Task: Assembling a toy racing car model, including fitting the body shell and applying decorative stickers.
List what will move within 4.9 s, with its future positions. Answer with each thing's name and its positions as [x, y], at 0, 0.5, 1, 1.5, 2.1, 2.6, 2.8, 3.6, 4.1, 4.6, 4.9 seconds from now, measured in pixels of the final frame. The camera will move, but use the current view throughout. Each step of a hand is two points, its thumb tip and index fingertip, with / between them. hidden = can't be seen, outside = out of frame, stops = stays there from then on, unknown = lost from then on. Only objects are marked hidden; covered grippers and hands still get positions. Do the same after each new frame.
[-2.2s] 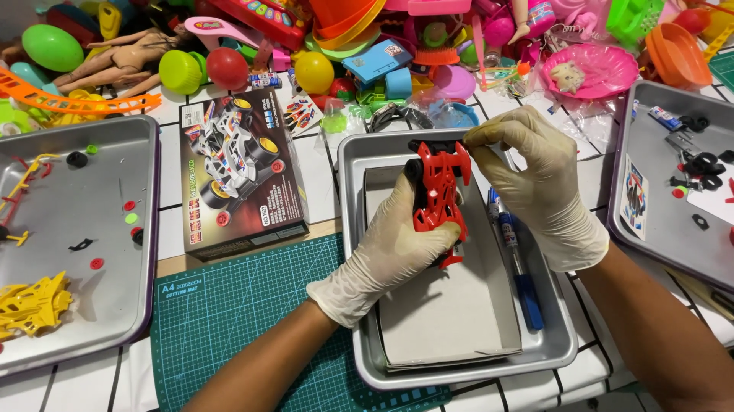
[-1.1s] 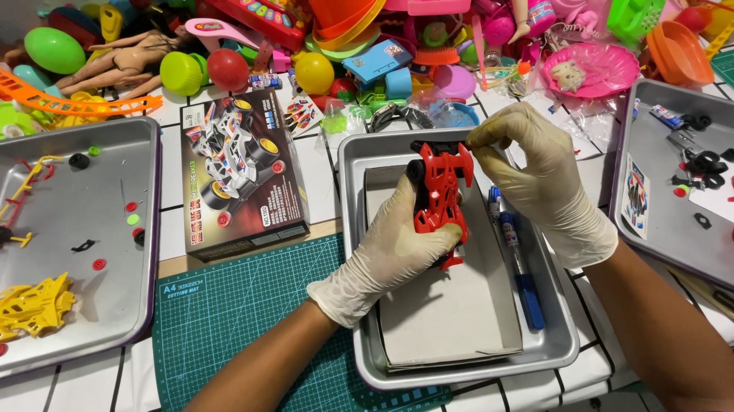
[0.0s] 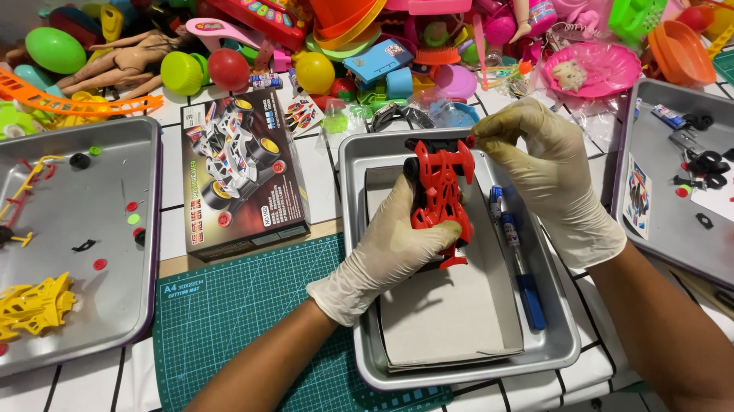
red toy racing car: [440, 197] [442, 197] [442, 198] [441, 198] [441, 197] [443, 199] [444, 199] [445, 197] [441, 195] [446, 198] [456, 198]
left hand: [457, 223]/[450, 178] [454, 225]/[450, 180] [456, 224]/[450, 180] [456, 223]/[450, 179] [457, 221]/[448, 177] [457, 225]/[450, 182] [458, 229]/[451, 185] [458, 230]/[450, 181] [454, 229]/[454, 154] stops
right hand: [475, 139]/[481, 132] [469, 141]/[476, 130] [474, 138]/[482, 133] [474, 138]/[482, 137] [477, 132]/[475, 139] [482, 129]/[483, 137] [480, 133]/[486, 140] [479, 135]/[483, 140] [480, 133]/[483, 139] [475, 134]/[482, 139] [487, 138]/[491, 144]

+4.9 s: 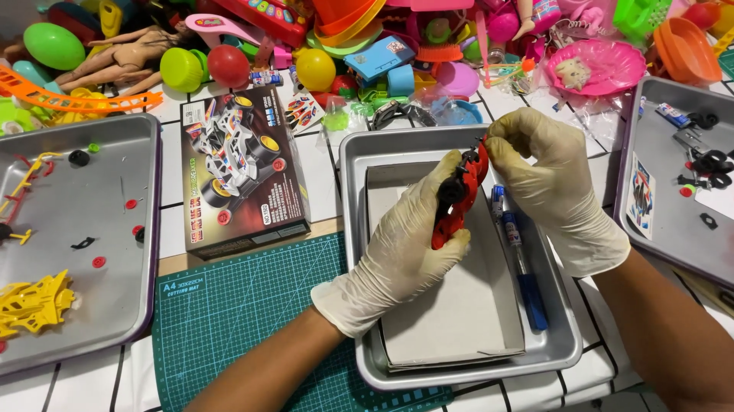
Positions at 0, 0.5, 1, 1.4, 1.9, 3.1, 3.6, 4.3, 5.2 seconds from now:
red toy racing car: [458, 197] [419, 172] [385, 149] [409, 168] [441, 211] [461, 225] [459, 226] [405, 167] [418, 171]
small red guide roller: [483, 141] [447, 115] [403, 83] [442, 112] [484, 172] hidden hidden [447, 105] [443, 109]
small red guide roller: hidden hidden hidden hidden [489, 143] [463, 178] [464, 177] [366, 95] [378, 110]
left hand: [461, 233]/[455, 150] [442, 195]/[432, 153] [407, 163]/[397, 139] [438, 189]/[417, 146] [449, 235]/[450, 190] [458, 255]/[471, 186] [456, 258]/[457, 226] [409, 184]/[403, 128] [422, 170]/[410, 131]
right hand: [490, 136]/[493, 142] [472, 147]/[472, 139] [435, 208]/[430, 197] [453, 181]/[454, 172] [492, 142]/[498, 136] [470, 170]/[464, 162] [468, 173]/[464, 163] [466, 171]/[460, 156] [448, 208]/[441, 199]

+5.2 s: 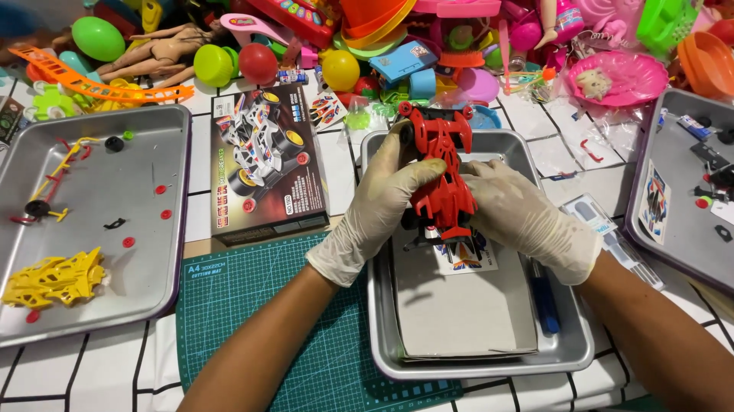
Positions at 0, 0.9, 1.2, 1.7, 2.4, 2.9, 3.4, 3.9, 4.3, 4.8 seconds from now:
red toy racing car: [439, 169] [469, 211] [474, 217] [475, 218] [479, 218] [484, 220] [500, 210] stops
small red guide roller: [468, 111] [507, 163] [512, 170] hidden hidden hidden hidden hidden hidden hidden
small red guide roller: [405, 109] [448, 145] [454, 155] [472, 174] hidden hidden hidden hidden hidden hidden
left hand: [445, 168]/[434, 131] [478, 210]/[471, 177] [484, 222]/[473, 176] [480, 237]/[479, 152] [483, 239]/[475, 140] [491, 241]/[483, 142] [497, 244]/[497, 152] [500, 240]/[499, 150] [498, 234]/[494, 147] [498, 233]/[495, 150]
right hand: [464, 211]/[457, 201] [505, 148]/[498, 134] [526, 130]/[529, 113] [489, 168]/[497, 165] [489, 178]/[513, 171] [500, 178]/[516, 176] [515, 181]/[531, 182] [510, 184]/[537, 185] [511, 183]/[525, 182] [516, 185]/[527, 181]

